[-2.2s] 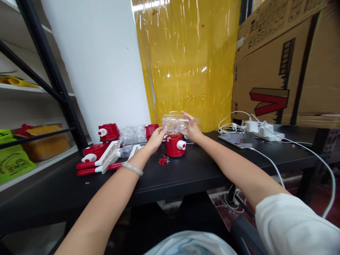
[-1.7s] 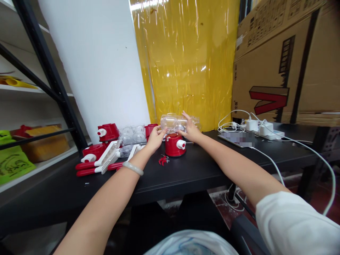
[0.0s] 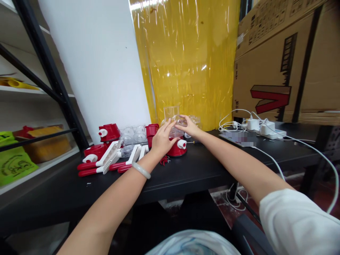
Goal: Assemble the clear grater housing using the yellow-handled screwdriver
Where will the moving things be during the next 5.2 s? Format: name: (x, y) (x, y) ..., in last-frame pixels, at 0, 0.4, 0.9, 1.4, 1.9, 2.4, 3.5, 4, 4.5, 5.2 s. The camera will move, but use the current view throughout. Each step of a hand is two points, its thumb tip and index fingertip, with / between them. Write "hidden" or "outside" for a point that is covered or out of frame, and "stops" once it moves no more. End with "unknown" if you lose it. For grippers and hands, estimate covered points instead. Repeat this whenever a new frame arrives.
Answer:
clear plastic grater housing: (174, 122) (173, 121) (172, 123) (170, 123) (170, 122) (181, 124) (177, 126) (191, 124) (192, 123) (196, 137)
left hand: (179, 138)/(176, 122) (178, 138)/(175, 121) (177, 142)/(165, 122) (177, 139)/(164, 127) (176, 140)/(162, 130) (170, 139)/(169, 132) (169, 138)/(171, 138) (178, 148)/(179, 149) (169, 146)/(171, 147) (168, 141)/(167, 143)
right hand: (174, 127)/(177, 115) (173, 129)/(178, 114) (173, 137)/(177, 114) (172, 132)/(178, 116) (170, 129)/(176, 115) (185, 117)/(183, 120) (183, 119)/(187, 123) (195, 119)/(194, 121) (197, 121)/(197, 115) (178, 126)/(173, 122)

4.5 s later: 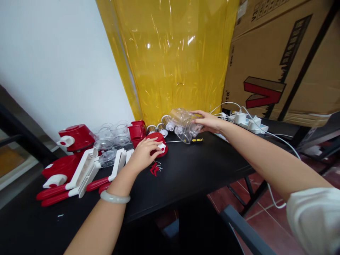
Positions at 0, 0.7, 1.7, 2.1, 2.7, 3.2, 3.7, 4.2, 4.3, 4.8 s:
clear plastic grater housing: (184, 124) (189, 142) (186, 141) (172, 140) stops
yellow and black screwdriver: (192, 140) (192, 140) (192, 140) (192, 140) (192, 138) (198, 120) (193, 124) stops
left hand: (160, 152)/(161, 153) (158, 147)/(157, 149) (156, 144)/(157, 144) (154, 141)/(154, 142) (157, 143)/(156, 144) (158, 142)/(159, 144) stops
right hand: (190, 123)/(189, 114) (168, 130)/(162, 124) (179, 142)/(174, 126) (161, 126)/(160, 117) (191, 142)/(193, 138) (208, 108)/(211, 115) (207, 108)/(206, 116) (205, 109)/(205, 116) stops

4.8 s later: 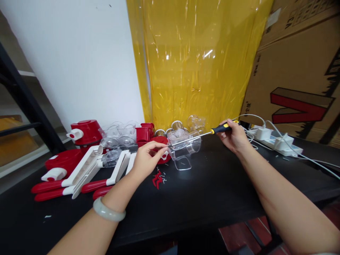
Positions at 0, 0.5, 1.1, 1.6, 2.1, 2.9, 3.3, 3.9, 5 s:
clear plastic grater housing: (184, 149) (184, 149) (184, 149) (188, 146) (185, 158) (183, 161) (183, 161) (181, 162) (181, 164)
yellow and black screwdriver: (208, 133) (208, 134) (213, 128) (219, 123) (217, 127) (215, 133) (214, 134) (212, 135) (210, 135)
left hand: (166, 148)/(167, 148) (165, 148)/(167, 149) (174, 155)/(161, 129) (182, 155)/(171, 131) (183, 160)/(178, 139) (184, 163)/(179, 143) (184, 164)/(181, 144) stops
right hand: (226, 119)/(224, 125) (225, 120)/(223, 125) (234, 115)/(232, 122) (242, 111)/(241, 121) unknown

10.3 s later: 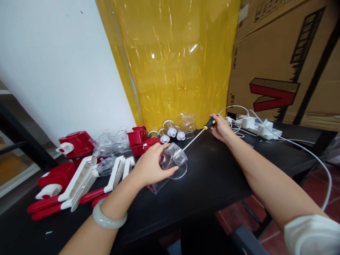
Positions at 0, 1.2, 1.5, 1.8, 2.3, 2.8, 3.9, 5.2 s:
clear plastic grater housing: (171, 163) (169, 158) (170, 158) (169, 156) (169, 156) (151, 156) (140, 143) (142, 132)
yellow and black screwdriver: (200, 132) (203, 130) (204, 129) (208, 127) (208, 126) (189, 120) (185, 126) (181, 120)
left hand: (176, 168)/(171, 146) (173, 165)/(169, 140) (173, 164)/(177, 142) (172, 163)/(175, 141) (171, 162)/(175, 141) (154, 160)/(152, 134) (143, 149)/(142, 128) (144, 138)/(146, 120)
right hand: (211, 113)/(213, 117) (216, 109)/(219, 115) (219, 106)/(221, 114) (225, 103)/(226, 112) (225, 103)/(228, 109) (208, 96)/(204, 100) (205, 109)/(202, 115) (193, 98)/(194, 105)

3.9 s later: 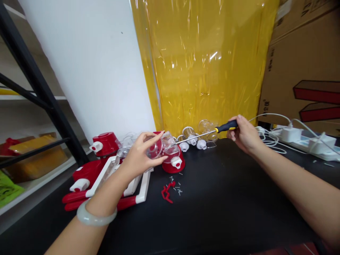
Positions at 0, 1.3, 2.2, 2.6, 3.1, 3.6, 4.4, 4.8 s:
clear plastic grater housing: (162, 147) (164, 135) stops
yellow and black screwdriver: (209, 132) (203, 126) (209, 124) (207, 124) (207, 124) (206, 121) stops
left hand: (165, 153)/(165, 132) (166, 142)/(169, 123) stops
right hand: (237, 114)/(232, 121) (220, 102)/(220, 111) (227, 103)/(224, 108) (226, 100)/(223, 109) (225, 102)/(222, 110) (222, 101)/(221, 103) (225, 102)/(219, 105) (224, 102)/(218, 105)

